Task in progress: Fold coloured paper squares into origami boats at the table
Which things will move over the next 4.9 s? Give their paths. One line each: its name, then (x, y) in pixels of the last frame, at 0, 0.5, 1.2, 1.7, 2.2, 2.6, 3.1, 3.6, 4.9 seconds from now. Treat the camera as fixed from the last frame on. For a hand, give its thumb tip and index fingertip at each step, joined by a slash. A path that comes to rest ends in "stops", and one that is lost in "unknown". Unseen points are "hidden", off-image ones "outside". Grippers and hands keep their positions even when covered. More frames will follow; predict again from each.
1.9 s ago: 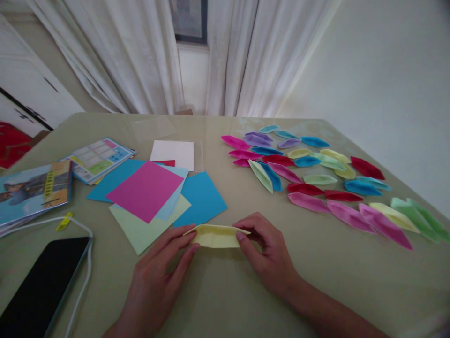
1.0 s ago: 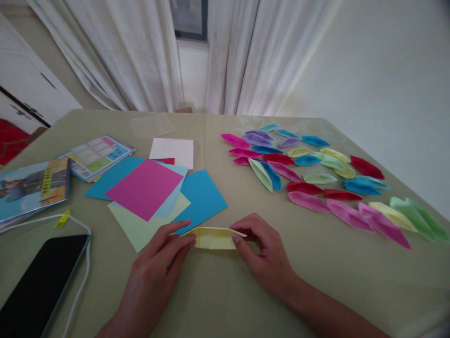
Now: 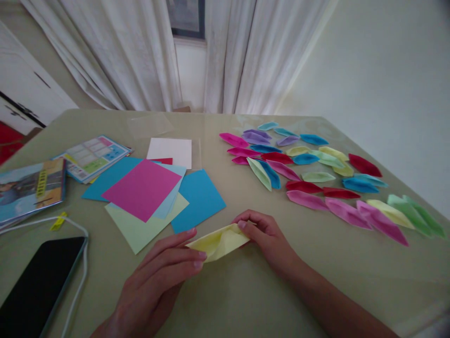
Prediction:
left hand: (183, 266)/(200, 267) (181, 261)/(202, 276) (188, 251)/(199, 240) (188, 257)/(195, 245) (181, 261)/(199, 250) (183, 254)/(194, 248) (184, 251)/(189, 239) (184, 252)/(192, 240) (187, 248)/(186, 244)
right hand: (235, 222)/(234, 228) (239, 219)/(237, 226) (238, 219)/(236, 225) (238, 223)/(232, 223) (235, 226)/(233, 227) (236, 224)/(232, 227) (237, 223)/(230, 226) (238, 226)/(233, 231) (243, 241)/(245, 231)

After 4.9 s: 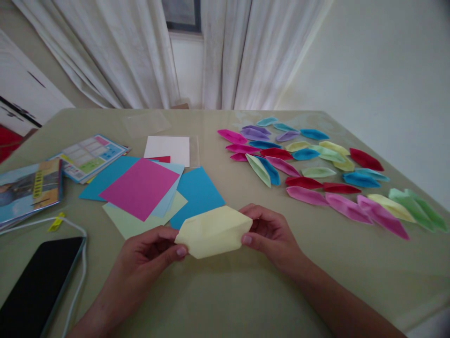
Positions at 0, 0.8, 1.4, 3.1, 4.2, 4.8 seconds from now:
pale yellow origami boat: (214, 232) (207, 260) (208, 275) (226, 261) (219, 258) (219, 262)
left hand: (185, 245)/(184, 241) (203, 268)/(206, 251) (212, 283)/(217, 259) (198, 297)/(209, 294) (207, 268)/(209, 264) (206, 273)/(211, 260)
right hand: (240, 238)/(243, 228) (221, 273)/(215, 260) (218, 288)/(219, 270) (242, 313)/(218, 302) (227, 269)/(214, 262) (226, 271)/(212, 268)

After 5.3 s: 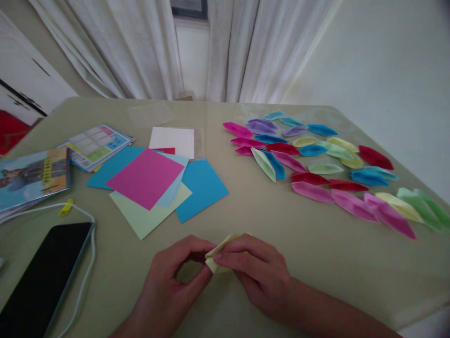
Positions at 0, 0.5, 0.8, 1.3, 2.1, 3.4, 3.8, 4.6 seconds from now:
pale yellow origami boat: (223, 253) (225, 246) (225, 248) (222, 246) (217, 223) (252, 263) (256, 295) (220, 229)
left hand: (213, 261)/(219, 251) (212, 253)/(217, 251) (213, 255)/(218, 257) (213, 252)/(214, 253) (193, 229)/(190, 232) (219, 268)/(220, 242) (214, 274)/(228, 275) (195, 241)/(197, 240)
right hand: (231, 263)/(214, 264) (232, 256)/(218, 253) (232, 257)/(218, 255) (227, 257)/(222, 253) (243, 224)/(247, 217) (237, 217)/(229, 215) (227, 255)/(207, 234) (233, 230)/(233, 215)

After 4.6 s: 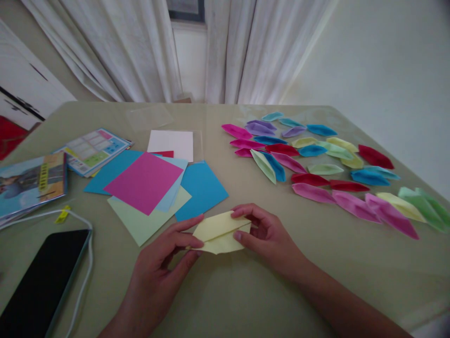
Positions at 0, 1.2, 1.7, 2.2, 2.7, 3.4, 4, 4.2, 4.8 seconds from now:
pale yellow origami boat: (220, 234) (214, 224) (216, 227) (214, 232) (214, 233) (218, 238) (215, 233) (216, 233) (215, 229)
left hand: (195, 247)/(198, 246) (195, 242)/(201, 235) (194, 244)/(202, 237) (196, 246)/(209, 240) (197, 245)/(208, 241) (202, 251)/(210, 239) (200, 244)/(207, 233) (194, 243)/(206, 232) (194, 242)/(203, 238)
right hand: (234, 235)/(233, 219) (232, 239)/(229, 231) (239, 234)/(230, 234) (236, 241)/(227, 236) (238, 242)/(223, 238) (234, 237)/(230, 240) (233, 236)/(226, 232) (234, 233)/(226, 232) (234, 230)/(230, 226)

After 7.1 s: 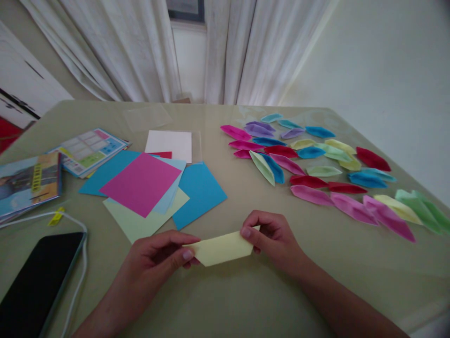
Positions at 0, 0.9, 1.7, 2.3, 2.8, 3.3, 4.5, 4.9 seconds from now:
pale yellow origami boat: (221, 249) (221, 263) (223, 260) (220, 249) (222, 245) (215, 242) (209, 247) (216, 251)
left hand: (192, 245)/(199, 244) (193, 262)/(201, 272) (189, 247)/(195, 257) (190, 253)/(185, 244) (195, 250)/(187, 238) (186, 236)/(180, 231) (191, 249)/(182, 246) (195, 257)/(201, 259)
right hand: (240, 228)/(245, 238) (244, 256)/(244, 254) (256, 241)/(256, 252) (247, 227)/(246, 234) (250, 231)/(248, 233) (243, 257)/(240, 257) (234, 256)/(230, 259) (224, 265)/(221, 248)

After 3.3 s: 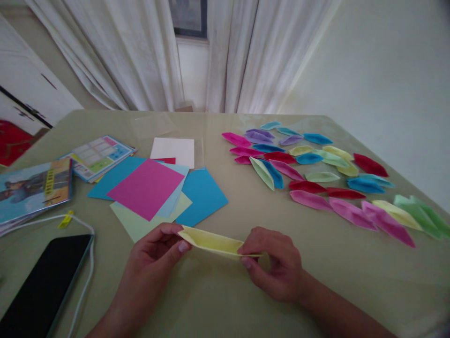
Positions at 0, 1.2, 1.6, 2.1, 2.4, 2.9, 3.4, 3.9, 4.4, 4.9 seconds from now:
pale yellow origami boat: (217, 244) (211, 249) (217, 253) (219, 267) (219, 266) (224, 269) (224, 270) (221, 262) (219, 249) (224, 260)
left hand: (189, 238)/(183, 234) (194, 250)/(185, 247) (198, 259)/(203, 261) (211, 274)/(220, 272) (210, 272)/(218, 271) (212, 265)/(216, 267) (210, 264)/(217, 267) (200, 256)/(199, 253) (195, 247)/(205, 244) (202, 270)/(198, 259)
right hand: (244, 259)/(240, 259) (235, 258)/(231, 260) (225, 266)/(222, 250) (229, 271)/(223, 271) (228, 271)/(223, 271) (230, 268)/(224, 267) (229, 269)/(220, 266) (225, 270)/(221, 259) (235, 240)/(229, 241) (238, 246)/(239, 246)

